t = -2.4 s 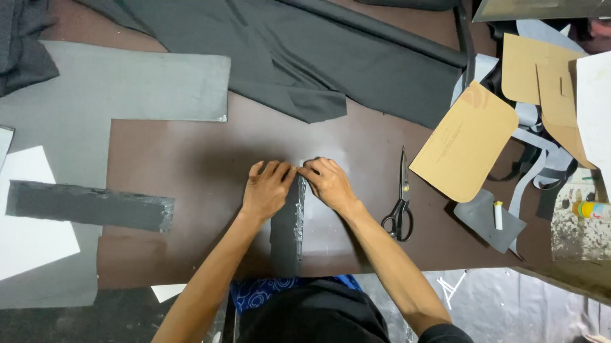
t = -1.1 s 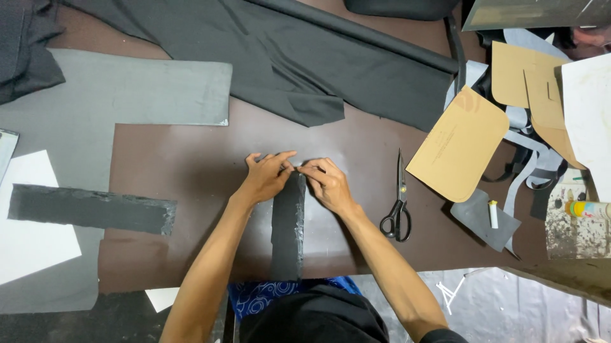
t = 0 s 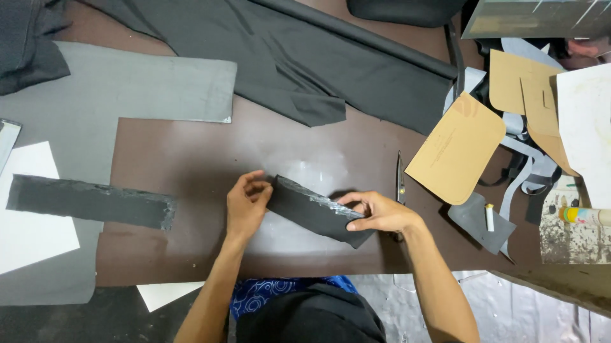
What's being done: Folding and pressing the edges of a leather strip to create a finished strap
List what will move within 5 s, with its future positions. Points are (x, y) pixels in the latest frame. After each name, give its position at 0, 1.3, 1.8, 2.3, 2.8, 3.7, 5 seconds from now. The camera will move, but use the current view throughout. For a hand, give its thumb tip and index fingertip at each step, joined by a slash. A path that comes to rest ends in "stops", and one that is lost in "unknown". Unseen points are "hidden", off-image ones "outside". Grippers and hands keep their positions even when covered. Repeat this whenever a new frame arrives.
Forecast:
dark leather strip with glued edge: (318, 212) (315, 200) (351, 195) (306, 210) stops
left hand: (269, 191)/(262, 175) (302, 190)/(303, 162) (329, 222)/(326, 212) (298, 200)/(287, 175) (309, 157)/(315, 139) (306, 150)/(312, 146) (306, 149)/(309, 149)
right hand: (347, 229)/(336, 206) (359, 201)/(367, 177) (382, 158)/(398, 112) (315, 162)/(317, 140) (320, 160)/(322, 138) (328, 155)/(326, 149) (327, 154)/(327, 148)

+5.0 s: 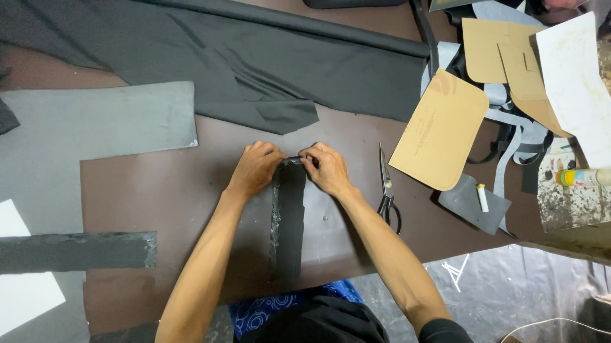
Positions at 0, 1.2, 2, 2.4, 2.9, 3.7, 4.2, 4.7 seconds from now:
left hand: (281, 160)/(284, 159) (277, 161)/(281, 161) (277, 161)/(281, 161) (276, 161)/(281, 163) (277, 162)/(281, 162) (276, 160)/(282, 162) (276, 162)/(282, 162) (275, 160)/(275, 148)

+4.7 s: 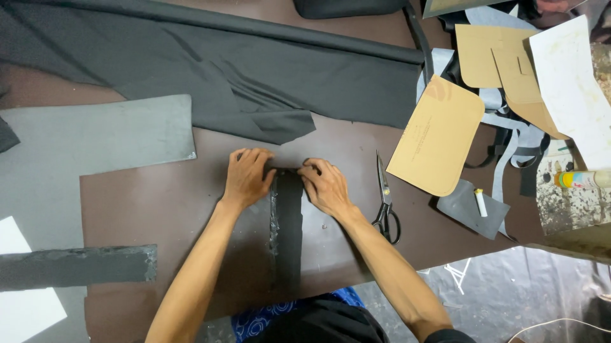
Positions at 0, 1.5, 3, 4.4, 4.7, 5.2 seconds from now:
left hand: (273, 171)/(272, 159) (281, 182)/(276, 161) (282, 170)/(284, 166) stops

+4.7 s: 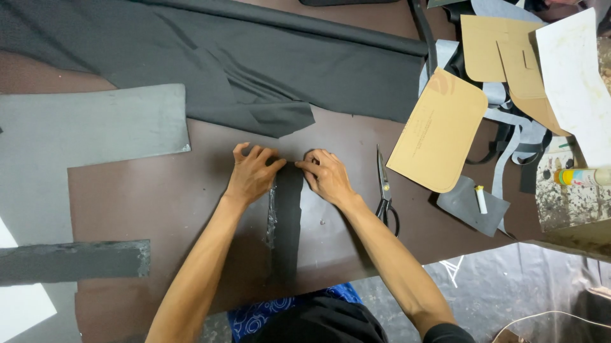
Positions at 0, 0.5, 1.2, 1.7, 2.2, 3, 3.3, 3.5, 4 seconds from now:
dark leather strip with glued edge: (285, 222) (285, 222) (285, 222) (285, 223) (284, 221) (283, 221) (284, 225) (280, 222) (248, 215)
left hand: (275, 164)/(281, 163) (275, 164)/(282, 163) (270, 165)/(280, 163) (268, 164)/(277, 163) (263, 166)/(274, 164) (286, 267)/(258, 238) (282, 267)/(254, 238) (263, 268)/(245, 235) (237, 214)/(238, 209)
right hand: (304, 167)/(299, 167) (310, 170)/(302, 169) (313, 173)/(301, 166) (310, 173)/(297, 163) (309, 175)/(297, 165) (298, 162)/(301, 164) (304, 167)/(299, 161) (310, 174)/(305, 164) (329, 239)/(334, 227)

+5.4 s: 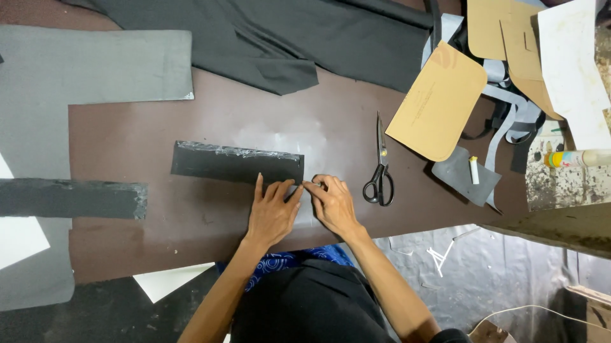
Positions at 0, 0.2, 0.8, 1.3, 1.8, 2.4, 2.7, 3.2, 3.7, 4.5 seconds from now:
dark leather strip with glued edge: (239, 164) (239, 163) (241, 161) (242, 162) (243, 163) (265, 127) (264, 127) (271, 132) stops
left hand: (298, 202)/(301, 188) (285, 177)/(292, 165) (302, 153)/(300, 138) (307, 157)/(306, 140) (296, 164)/(297, 147) (272, 150)/(269, 135) (282, 163)/(282, 147) (279, 171)/(281, 155) (280, 178)/(281, 154) (282, 178)/(281, 153)
right hand: (314, 191)/(305, 187) (314, 194)/(307, 185) (308, 198)/(299, 185) (309, 196)/(300, 184) (313, 190)/(308, 180) (313, 192)/(310, 189) (299, 176)/(297, 165) (290, 188)/(293, 183) (287, 189)/(288, 187) (287, 189)/(288, 189)

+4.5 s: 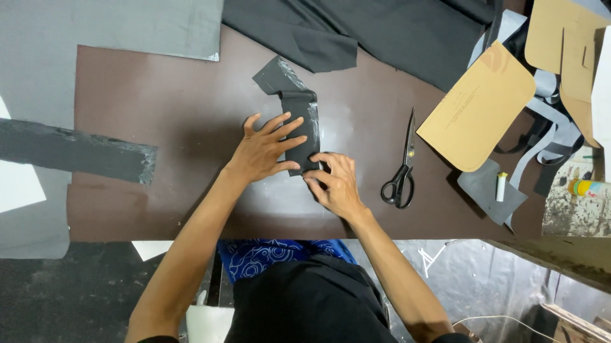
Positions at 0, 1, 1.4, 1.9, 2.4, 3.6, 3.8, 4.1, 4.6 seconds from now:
left hand: (301, 166)/(304, 139) (300, 166)/(302, 140) (300, 166)/(303, 140) (300, 166)/(303, 139) (299, 165)/(303, 140) (296, 169)/(305, 141) (296, 171)/(305, 139) (296, 173)/(297, 146) (293, 185)/(288, 182)
right hand: (306, 178)/(307, 179) (302, 181)/(301, 181) (295, 177)/(300, 170) (297, 175)/(299, 175) (298, 186)/(300, 186) (293, 184)/(295, 186) (290, 203)/(290, 202) (311, 189)/(312, 179) (315, 184)/(316, 180)

